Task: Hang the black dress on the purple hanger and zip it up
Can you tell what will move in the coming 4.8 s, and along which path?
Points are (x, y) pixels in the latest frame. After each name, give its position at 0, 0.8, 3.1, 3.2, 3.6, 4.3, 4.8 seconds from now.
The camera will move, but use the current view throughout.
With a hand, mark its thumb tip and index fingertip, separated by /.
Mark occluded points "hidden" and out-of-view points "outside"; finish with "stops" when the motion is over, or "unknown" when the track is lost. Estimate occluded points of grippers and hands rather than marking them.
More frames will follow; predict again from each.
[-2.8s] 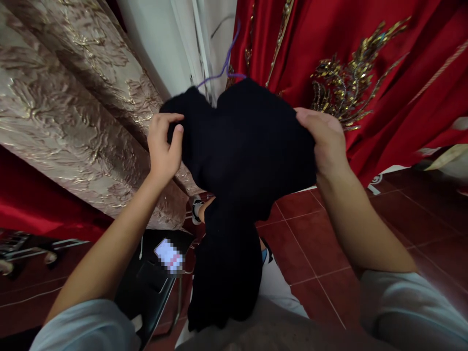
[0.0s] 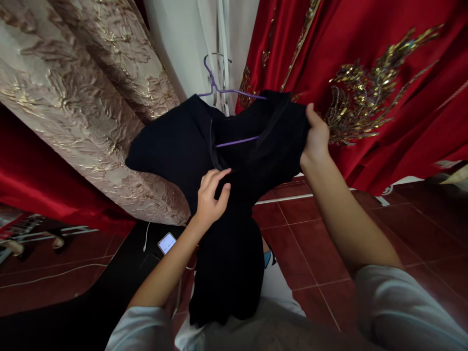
black dress: (230, 200) (235, 191) (236, 209) (236, 211) (227, 245) (225, 231) (228, 227)
purple hanger: (218, 102) (216, 122) stops
left hand: (229, 185)/(232, 173) (239, 208)/(244, 206) (201, 169)/(201, 173) (207, 176)/(207, 177) (229, 172)/(232, 171) (198, 189)/(197, 191) (184, 192)/(178, 198)
right hand: (313, 103)/(297, 118) (248, 197)/(248, 206) (222, 182)/(229, 190) (222, 183)/(227, 180) (219, 185)/(221, 178) (235, 155)/(231, 148) (252, 147)/(257, 151)

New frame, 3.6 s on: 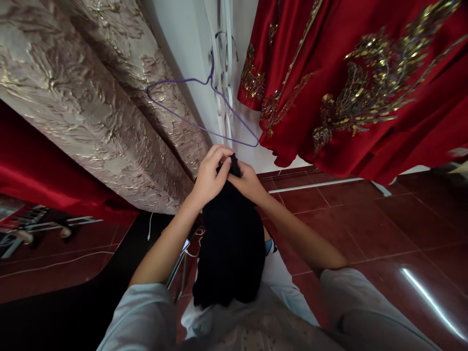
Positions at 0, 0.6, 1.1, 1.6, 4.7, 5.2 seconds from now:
black dress: (230, 234) (228, 220) (230, 217) (236, 218) (239, 188) (238, 194)
purple hanger: (207, 101) (207, 101) (207, 101) (236, 106) (219, 95) (218, 94)
left hand: (232, 160)/(234, 159) (199, 179)/(199, 181) (185, 183)/(179, 188) (212, 164)/(216, 161) (190, 115)/(188, 108) (186, 111)/(184, 106)
right hand: (222, 174)/(223, 167) (238, 143)/(233, 135) (256, 134)/(261, 138) (269, 136)/(271, 137) (291, 123)/(290, 131) (272, 117)/(272, 123)

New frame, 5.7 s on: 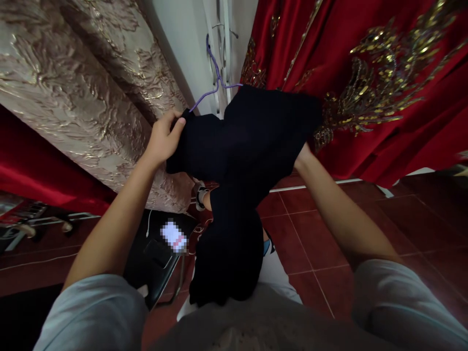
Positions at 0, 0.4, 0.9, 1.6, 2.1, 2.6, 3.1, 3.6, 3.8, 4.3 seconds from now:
black dress: (235, 185) (235, 170) (224, 232) (225, 188) (231, 195) (230, 183) (230, 180) (227, 179) (226, 178) (229, 188)
purple hanger: (219, 92) (195, 82) (198, 175) (235, 77) (227, 102) stops
left hand: (186, 121)/(186, 123) (190, 114)/(184, 116) (227, 155)/(220, 161) (174, 146)/(189, 140) (196, 180)/(196, 174) (229, 205)/(232, 198) (232, 203)/(236, 197) (233, 201)/(234, 195) (239, 197)/(242, 191) (235, 128)/(233, 134)
right hand: (298, 111)/(275, 125) (324, 61)/(269, 92) (222, 170)/(228, 135) (261, 121)/(284, 83) (250, 172)/(259, 150) (232, 197)/(236, 207) (233, 199)/(234, 202) (235, 183)/(233, 190) (246, 93)/(240, 116) (237, 128)/(240, 143)

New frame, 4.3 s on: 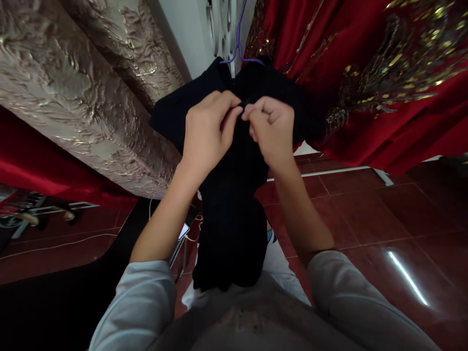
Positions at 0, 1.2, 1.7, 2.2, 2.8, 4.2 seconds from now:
black dress: (234, 175) (233, 178) (233, 220) (233, 217) (229, 192) (235, 163)
purple hanger: (238, 60) (238, 60) (238, 60) (238, 60) (238, 60) (228, 56)
left hand: (242, 105)/(239, 113) (169, 127)/(176, 124) (238, 153)/(236, 154) (228, 185)/(225, 188) (169, 142)/(164, 149) (180, 110)/(178, 101)
right hand: (244, 106)/(247, 123) (239, 171)/(238, 178) (238, 176)/(243, 165) (246, 153)/(253, 154) (258, 120)/(260, 122) (343, 75)/(324, 102)

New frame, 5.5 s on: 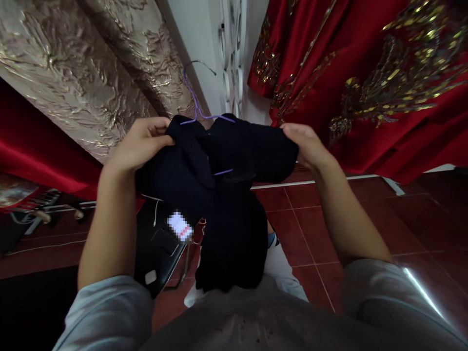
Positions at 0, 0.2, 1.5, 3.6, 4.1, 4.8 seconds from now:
black dress: (229, 200) (233, 174) (245, 161) (240, 206) (235, 220) (233, 198)
purple hanger: (205, 125) (211, 72) (223, 93) (223, 93) (223, 93) (240, 90)
left hand: (182, 139)/(179, 132) (176, 118)/(166, 104) (248, 180)/(257, 170) (213, 153)/(209, 158) (228, 163)/(237, 166) (171, 128)/(177, 127)
right hand: (281, 123)/(278, 138) (310, 52)/(303, 74) (252, 175)/(247, 189) (238, 169)/(241, 173) (231, 159)/(236, 164) (263, 123)/(276, 132)

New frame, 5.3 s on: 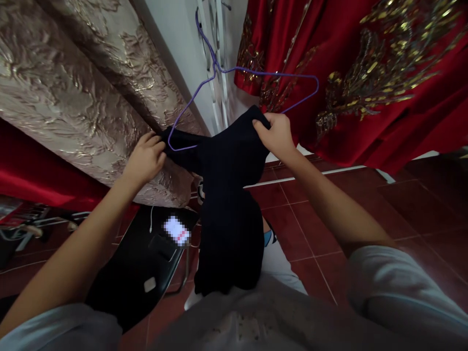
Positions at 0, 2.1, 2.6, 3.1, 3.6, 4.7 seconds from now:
black dress: (229, 200) (235, 157) (217, 230) (223, 208) (229, 190) (230, 171)
purple hanger: (228, 93) (191, 56) (192, 152) (209, 120) (229, 85) (229, 85)
left hand: (166, 154)/(167, 155) (187, 96)/(179, 93) (231, 132)/(238, 129) (166, 139)/(187, 147) (205, 175)/(200, 171) (230, 190)/(228, 187)
right hand: (255, 120)/(269, 129) outside/(301, 12) (226, 158)/(226, 124) unknown

